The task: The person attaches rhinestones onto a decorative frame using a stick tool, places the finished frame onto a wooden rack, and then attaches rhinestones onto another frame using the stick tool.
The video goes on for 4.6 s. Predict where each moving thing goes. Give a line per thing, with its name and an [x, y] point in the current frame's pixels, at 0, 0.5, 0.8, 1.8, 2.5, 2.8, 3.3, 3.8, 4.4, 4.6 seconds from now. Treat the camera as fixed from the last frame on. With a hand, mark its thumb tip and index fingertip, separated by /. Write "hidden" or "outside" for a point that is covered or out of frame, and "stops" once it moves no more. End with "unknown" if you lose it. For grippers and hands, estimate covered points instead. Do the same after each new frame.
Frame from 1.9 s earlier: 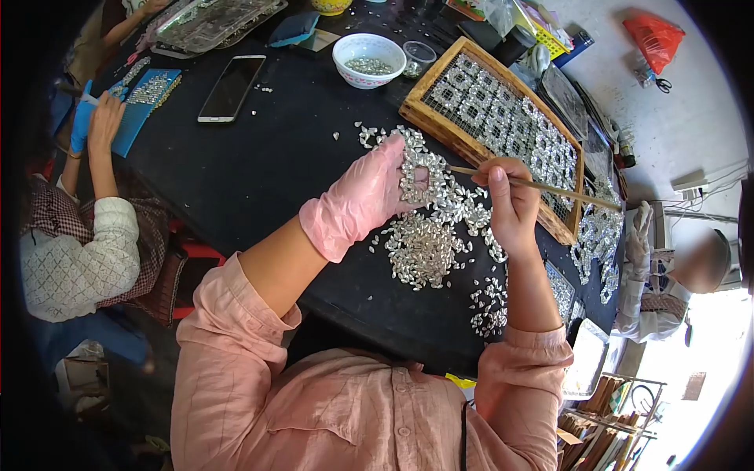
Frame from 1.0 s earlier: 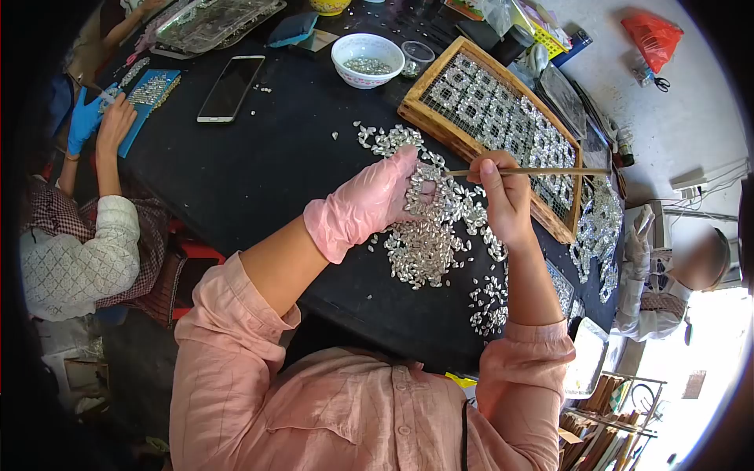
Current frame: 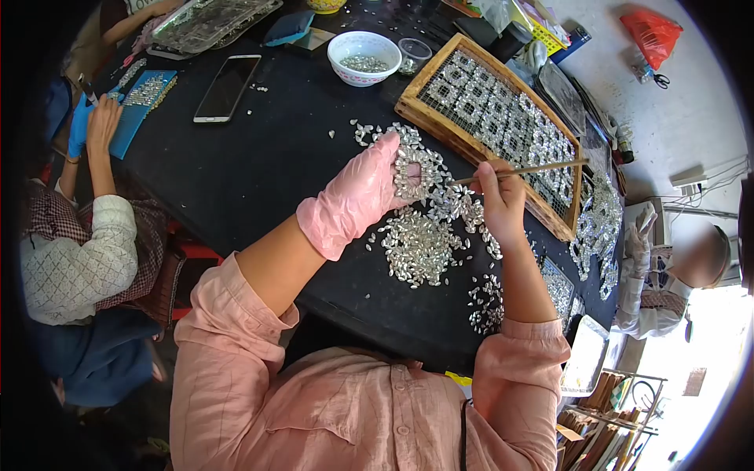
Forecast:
thin wooden stick tool: [522, 171] [500, 199] [500, 203] [491, 176] [529, 178] [520, 173] [517, 166] [520, 161] [522, 165] [518, 179]
rhinestone buckle frame: [415, 173] [417, 173] [417, 173] [380, 138] [423, 187] [427, 194] [428, 199] stops
left hand: [394, 133]/[415, 145] [392, 131]/[416, 148] [392, 129]/[415, 145] [346, 106]/[385, 117] [402, 132]/[429, 161] [410, 139]/[438, 170] [416, 141]/[437, 170] [410, 143]/[441, 181] [412, 143]/[446, 185] [416, 143]/[445, 177]
right hand: [482, 165]/[476, 175] [435, 190]/[442, 195] [433, 193]/[442, 198] [442, 176]/[441, 187] [481, 165]/[474, 174] [465, 165]/[465, 171] [463, 162]/[462, 170] [477, 154]/[468, 169] [482, 159]/[468, 170] [470, 164]/[459, 164]

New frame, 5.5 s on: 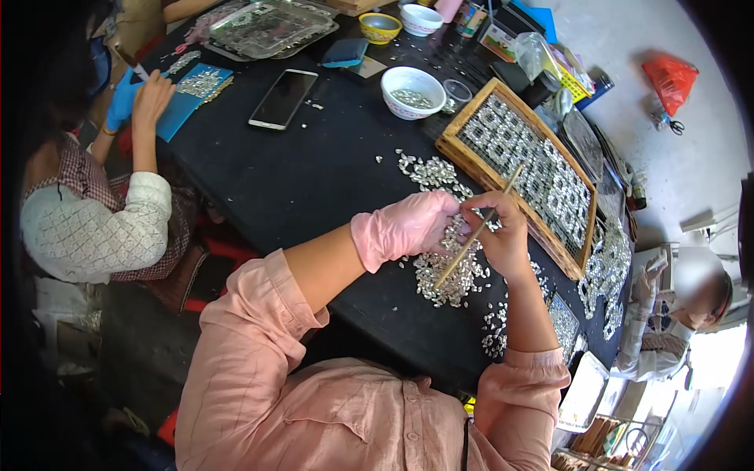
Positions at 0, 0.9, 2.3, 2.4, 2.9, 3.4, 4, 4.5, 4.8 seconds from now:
thin wooden stick tool: [479, 228] hidden [554, 412] [554, 412] [555, 413] [554, 419] [537, 416] [525, 423] [542, 422]
rhinestone buckle frame: [454, 227] [465, 230] [552, 167] [550, 165] [538, 158] hidden hidden hidden hidden
left hand: [456, 205]/[471, 220] [459, 203]/[479, 216] [559, 154]/[560, 156] [559, 151]/[557, 154] [563, 144]/[542, 148] [554, 133]/[539, 137] [616, 380]/[619, 367] [610, 467]/[644, 436] outside/[599, 436]
right hand: [469, 216]/[474, 207] [583, 230]/[571, 214] [557, 405]/[558, 392] [557, 405]/[558, 393] [558, 405]/[559, 392] [560, 405]/[559, 390] [541, 394]/[551, 393] [543, 393]/[551, 393] [549, 395]/[552, 389]

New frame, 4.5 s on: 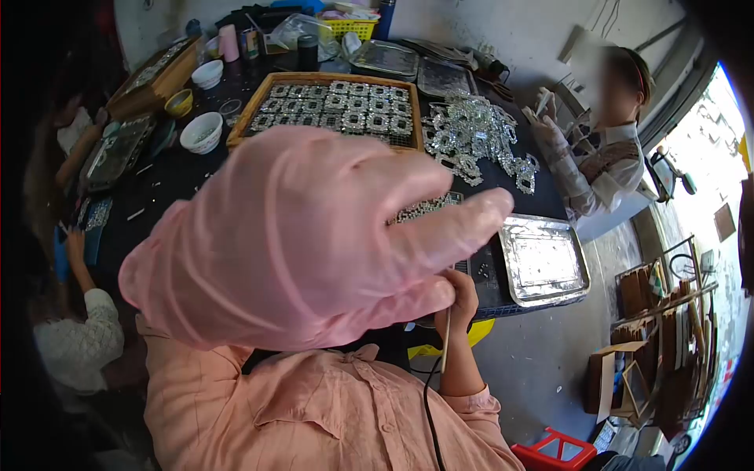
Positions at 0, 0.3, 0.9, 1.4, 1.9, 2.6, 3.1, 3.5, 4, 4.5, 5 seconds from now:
thin wooden stick tool: [448, 320] [477, 310] [364, 310] [264, 221] [260, 211] [258, 201] [284, 234] hidden hidden hidden [355, 287]
left hand: [438, 297]/[475, 198] [125, 329]/[152, 211] [151, 247]/[159, 235] [147, 198]/[158, 186] [158, 204]/[170, 193] [162, 208]/[172, 197] [133, 145]/[131, 139] [159, 140]/[134, 136] [181, 157]/[149, 143] [170, 153]/[174, 142] [122, 208]/[134, 188]
right hand: [444, 278]/[448, 272] [457, 277]/[457, 269] [339, 262]/[333, 252] [252, 209]/[244, 205] [248, 204]/[241, 200] [244, 193]/[238, 193] [264, 216]/[260, 210] [341, 261]/[341, 245] [406, 258]/[394, 250] [372, 254]/[381, 247] [352, 250]/[359, 238]

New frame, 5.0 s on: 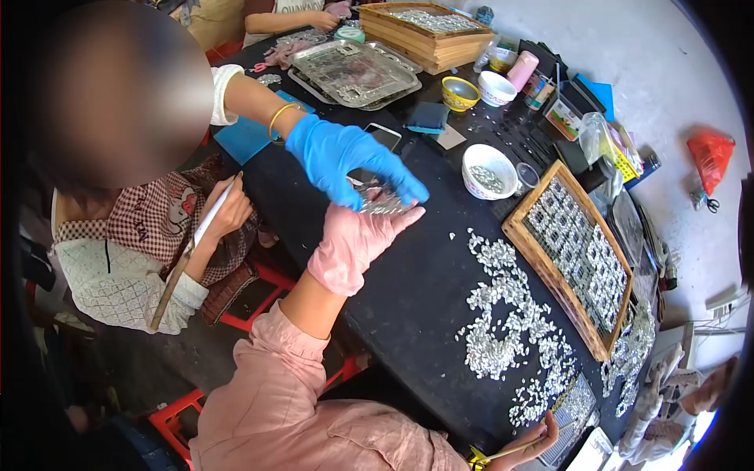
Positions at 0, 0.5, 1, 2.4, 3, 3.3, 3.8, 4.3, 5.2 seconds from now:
thin wooden stick tool: [518, 447] [524, 452] [526, 454] [583, 404] [583, 380] [585, 385] [582, 388] [557, 390] [562, 403]
rounded rhinestone buckle frame: [379, 198] [379, 198] [400, 194] [507, 368] [501, 390] [505, 364] [495, 380] stops
left hand: [352, 180]/[392, 177] [356, 187]/[405, 187] [367, 161]/[400, 156] [503, 340]/[516, 350] [502, 368]/[515, 376] [501, 343]/[516, 351] [490, 356]/[507, 363] [485, 348]/[502, 356] [485, 350]/[504, 358]
right hand: [540, 425]/[548, 417] [545, 434]/[552, 426] [543, 438]/[551, 429] [574, 387]/[566, 380] [573, 368]/[564, 365] [578, 373]/[566, 370] [573, 378]/[562, 375] [531, 383]/[526, 388] [541, 390]/[536, 396]

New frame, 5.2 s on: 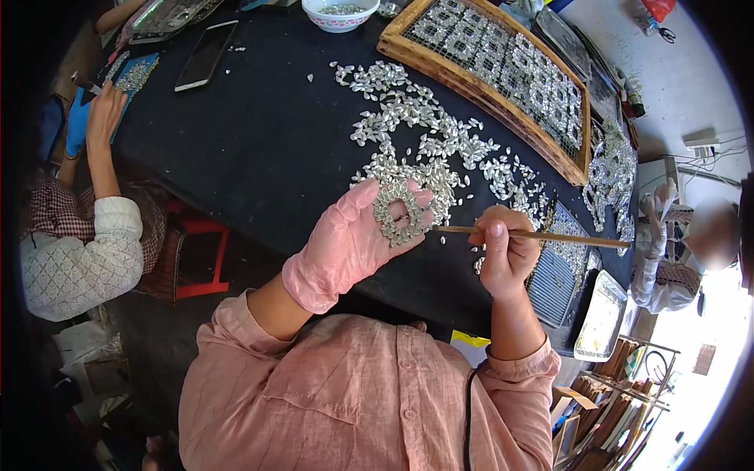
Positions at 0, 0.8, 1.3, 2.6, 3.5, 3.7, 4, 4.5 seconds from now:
thin wooden stick tool: [530, 234] [519, 247] [523, 210] [521, 223] [544, 215] [549, 217] [555, 218] [547, 221]
rounded rhinestone buckle frame: [399, 213] [403, 219] [403, 218] [402, 218] [412, 213] [420, 230] [405, 209] [387, 191]
left hand: [372, 177]/[415, 185] [378, 183]/[422, 192] [379, 182]/[425, 193] [376, 182]/[421, 191] [391, 183]/[430, 187] [398, 195]/[436, 203] [386, 180]/[426, 184] [364, 170]/[402, 171]
right hand: [488, 218]/[485, 230] [455, 229]/[465, 231] [487, 201]/[478, 209] [483, 212]/[475, 218] [512, 198]/[500, 202] [520, 200]/[507, 202] [528, 200]/[515, 203] [509, 207]/[500, 212]

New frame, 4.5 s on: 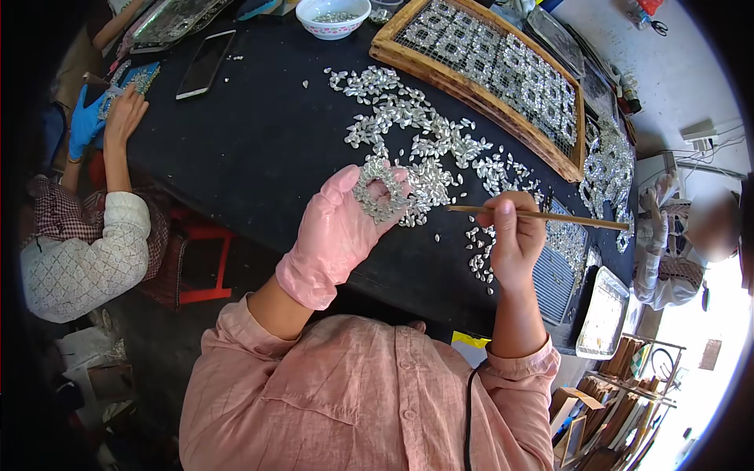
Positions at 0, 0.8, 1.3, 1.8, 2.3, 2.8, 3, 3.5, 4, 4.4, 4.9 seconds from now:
thin wooden stick tool: [537, 214] [524, 216] [497, 222] [504, 212] [483, 191] [484, 178] [484, 184] [478, 166] [492, 232] [462, 269] [466, 263]
rounded rhinestone buckle frame: [378, 190] [391, 203] [364, 192] [364, 193] [360, 194] [361, 193] [362, 195] [364, 195] [355, 191] [357, 195] [359, 201]
left hand: [356, 169]/[393, 170] [362, 175]/[400, 178] [334, 169]/[377, 167] [330, 169]/[377, 167] [329, 170]/[379, 170] [331, 167]/[384, 171] [331, 168]/[382, 169] [333, 169]/[386, 172] [321, 170]/[374, 167] unknown
right hand: [498, 202]/[491, 207] [485, 201]/[480, 209] [446, 211]/[449, 217] [457, 199]/[454, 205] [429, 181]/[431, 186] [450, 168]/[442, 175] [444, 174]/[439, 182] [453, 157]/[444, 168] [454, 211]/[457, 202] [429, 245]/[435, 238] [431, 237]/[441, 226]

